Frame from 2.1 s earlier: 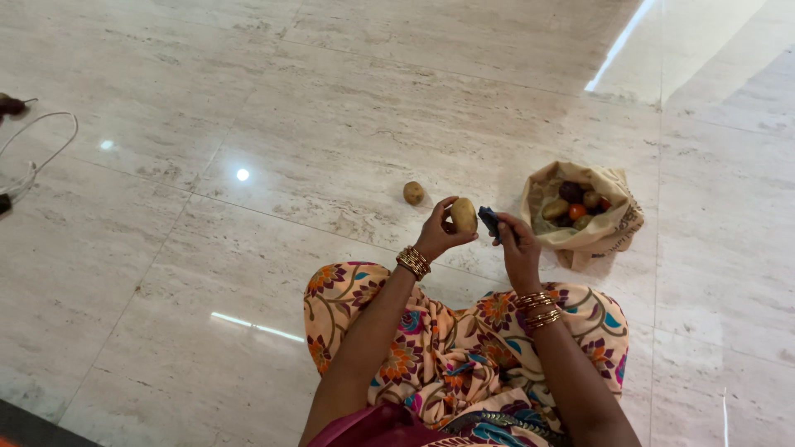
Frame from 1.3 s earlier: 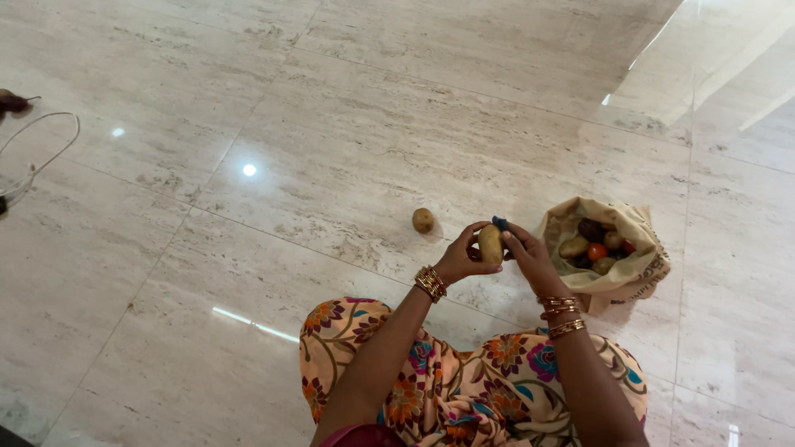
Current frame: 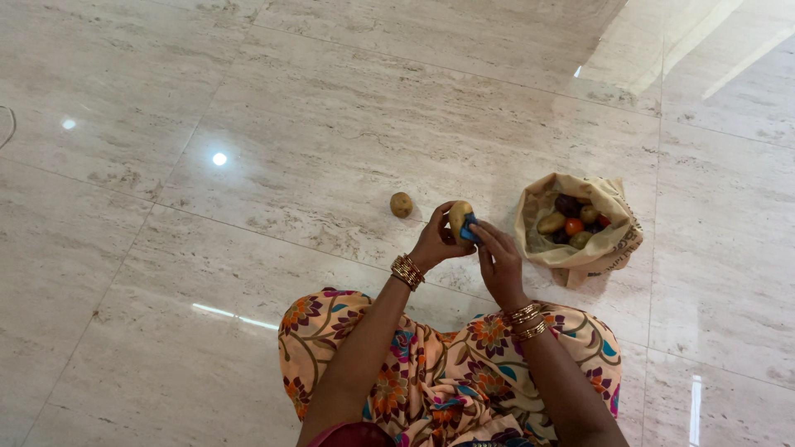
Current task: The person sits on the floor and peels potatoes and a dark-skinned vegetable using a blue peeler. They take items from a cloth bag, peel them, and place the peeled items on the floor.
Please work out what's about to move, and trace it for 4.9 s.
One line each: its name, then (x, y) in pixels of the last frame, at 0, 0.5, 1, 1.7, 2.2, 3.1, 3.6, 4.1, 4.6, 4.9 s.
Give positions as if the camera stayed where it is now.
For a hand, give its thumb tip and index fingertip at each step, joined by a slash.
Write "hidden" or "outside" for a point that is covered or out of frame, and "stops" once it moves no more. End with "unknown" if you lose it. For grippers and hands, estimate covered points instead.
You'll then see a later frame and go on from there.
large oval potato: (461, 220) (467, 228) (458, 220) (469, 229) (467, 230) (463, 227) (477, 236) (469, 233) (466, 224) (476, 239)
blue peeler: (471, 228) (475, 226) (466, 232) (480, 216) (477, 222) (477, 227) (490, 219) (484, 225) (475, 231) (487, 222)
left hand: (473, 250)/(458, 203) (475, 257)/(465, 206) (470, 247)/(456, 205) (476, 257)/(463, 206) (475, 259)/(466, 208) (473, 251)/(459, 205) (485, 267)/(469, 211) (481, 260)/(462, 205) (476, 252)/(459, 204) (481, 268)/(473, 215)
right hand: (482, 245)/(474, 225) (486, 237)/(481, 218) (479, 245)/(470, 227) (487, 228)/(486, 210) (488, 236)/(481, 218) (487, 238)/(481, 222) (500, 231)/(494, 217) (491, 237)/(487, 219) (486, 245)/(478, 227) (495, 234)/(489, 217)

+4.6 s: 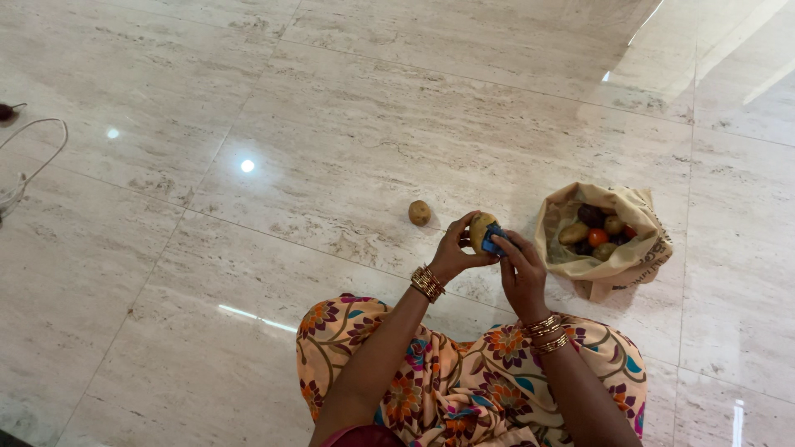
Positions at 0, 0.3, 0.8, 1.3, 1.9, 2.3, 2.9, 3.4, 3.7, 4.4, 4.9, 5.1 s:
large oval potato: (484, 232) (494, 248) (490, 240) (490, 239) (484, 228) (494, 240) (480, 227) (487, 236) (485, 233) (493, 239) (487, 231) (483, 230)
blue peeler: (493, 240) (505, 230) (500, 236) (497, 240) (481, 252) (505, 229) (481, 248) (495, 220) (497, 223) (501, 229) (492, 244) (483, 249)
left hand: (494, 261)/(477, 212) (499, 277)/(491, 223) (495, 270)/(487, 218) (494, 268)/(488, 218) (489, 258)/(478, 206) (497, 268)/(489, 217) (486, 254)/(474, 208) (493, 263)/(482, 216) (493, 259)/(479, 213) (498, 267)/(488, 218) (494, 259)/(480, 214) (491, 256)/(476, 212)
right hand: (504, 254)/(496, 236) (514, 243)/(508, 226) (510, 253)/(502, 229) (511, 254)/(500, 233) (497, 265)/(486, 248) (518, 242)/(509, 222) (493, 262)/(480, 246) (508, 232)/(498, 215) (505, 237)/(504, 217) (514, 243)/(505, 225) (505, 254)/(500, 233) (499, 260)/(487, 242)

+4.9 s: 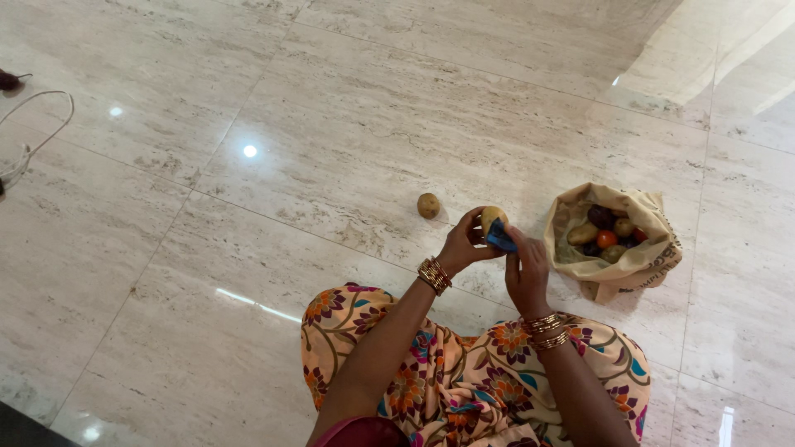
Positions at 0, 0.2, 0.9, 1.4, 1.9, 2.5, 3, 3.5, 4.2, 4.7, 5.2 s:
blue peeler: (499, 237) (491, 241) (511, 229) (505, 230) (507, 223) (515, 225) (491, 238) (519, 230) (522, 228) (508, 232) (520, 220)
right hand: (512, 248)/(509, 226) (506, 253)/(495, 235) (520, 242)/(517, 224) (517, 243)/(509, 225) (517, 237)/(511, 218) (525, 237)/(519, 218) (505, 252)/(497, 233) (524, 240)/(522, 222) (527, 237)/(524, 222) (515, 244)/(514, 227) (526, 233)/(522, 217)

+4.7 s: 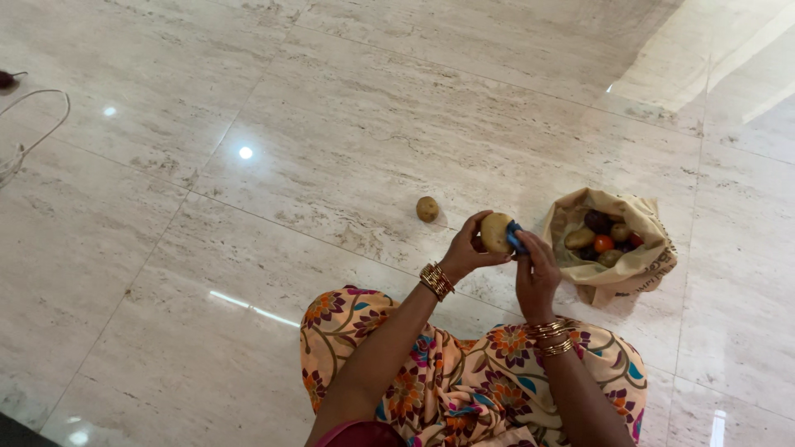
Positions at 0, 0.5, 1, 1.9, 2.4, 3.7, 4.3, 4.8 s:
large oval potato: (497, 233) (508, 243) (507, 247) (503, 239) (501, 239) (495, 227) (497, 234) (494, 228)
blue peeler: (515, 237) (526, 225) (519, 229) (517, 235) (516, 225) stops
left hand: (506, 260)/(492, 213) (509, 272)/(504, 221) (513, 277)/(503, 222) (506, 265)/(503, 218) (500, 262)/(500, 219) stops

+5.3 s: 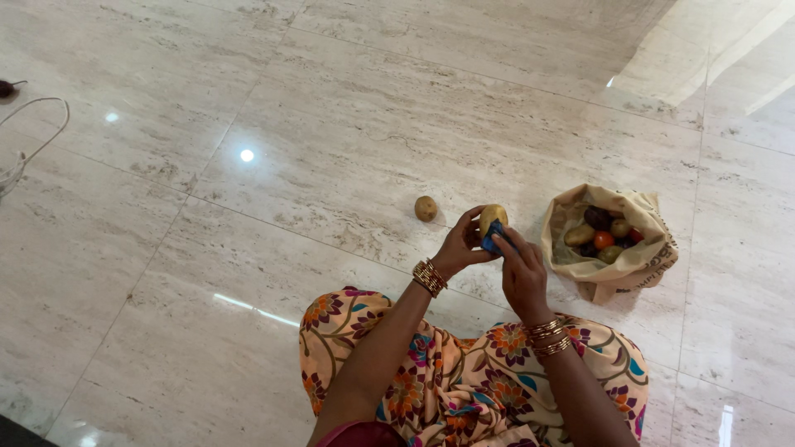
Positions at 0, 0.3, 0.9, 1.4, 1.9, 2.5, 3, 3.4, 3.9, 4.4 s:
blue peeler: (493, 238) (516, 222) (492, 239) (510, 217) (495, 234) (498, 229) (504, 225) (512, 222) (501, 230) (499, 234)
left hand: (497, 254)/(489, 207) (503, 264)/(498, 216) (494, 253)/(486, 203) (500, 259)/(493, 209) (495, 252)/(486, 201) (492, 244)/(480, 200) (495, 252)/(485, 205) (496, 252)/(486, 205) (496, 251)/(476, 196) (491, 246)/(479, 205)
right hand: (508, 254)/(497, 235) (522, 237)/(518, 217) (505, 251)/(494, 233) (519, 232)/(513, 209) (508, 247)/(500, 227) (509, 245)/(501, 225) (516, 239)/(509, 220) (512, 236)/(510, 214) (505, 250)/(505, 225) (508, 251)/(501, 229)

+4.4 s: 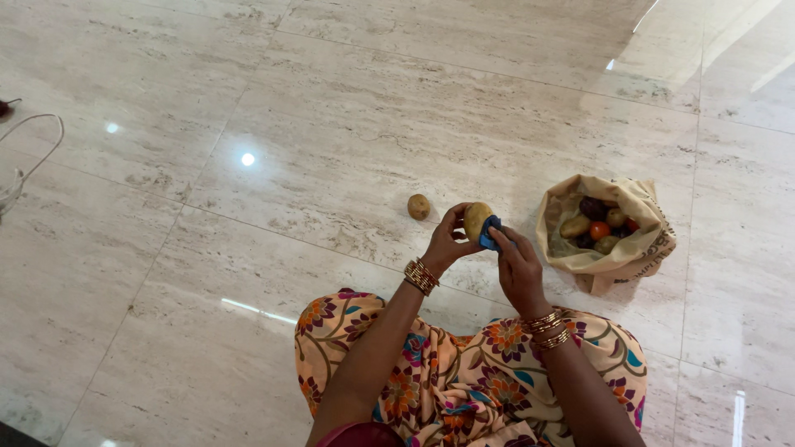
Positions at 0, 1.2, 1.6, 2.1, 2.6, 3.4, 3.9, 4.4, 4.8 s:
large oval potato: (478, 222) (481, 225) (492, 232) (484, 225) (489, 229) (494, 234) (479, 219) (492, 233) (476, 216)
blue peeler: (491, 233) (491, 223) (502, 211) (486, 228) (503, 214) (504, 216) (486, 234) (503, 214) (485, 234)
left hand: (486, 244)/(472, 204) (485, 250)/(481, 208) (493, 258)/(488, 210) (488, 252)/(480, 207) (492, 257)/(485, 207) (495, 263)/(489, 212) (484, 246)/(473, 200) (495, 261)/(486, 209) (483, 239)/(468, 196)
right hand: (502, 250)/(493, 229) (500, 244)/(491, 226) (511, 232)/(506, 211) (498, 248)/(488, 234) (513, 235)/(506, 215) (513, 229)/(507, 210) (498, 254)/(487, 237) (512, 232)/(506, 213) (495, 255)/(487, 238)

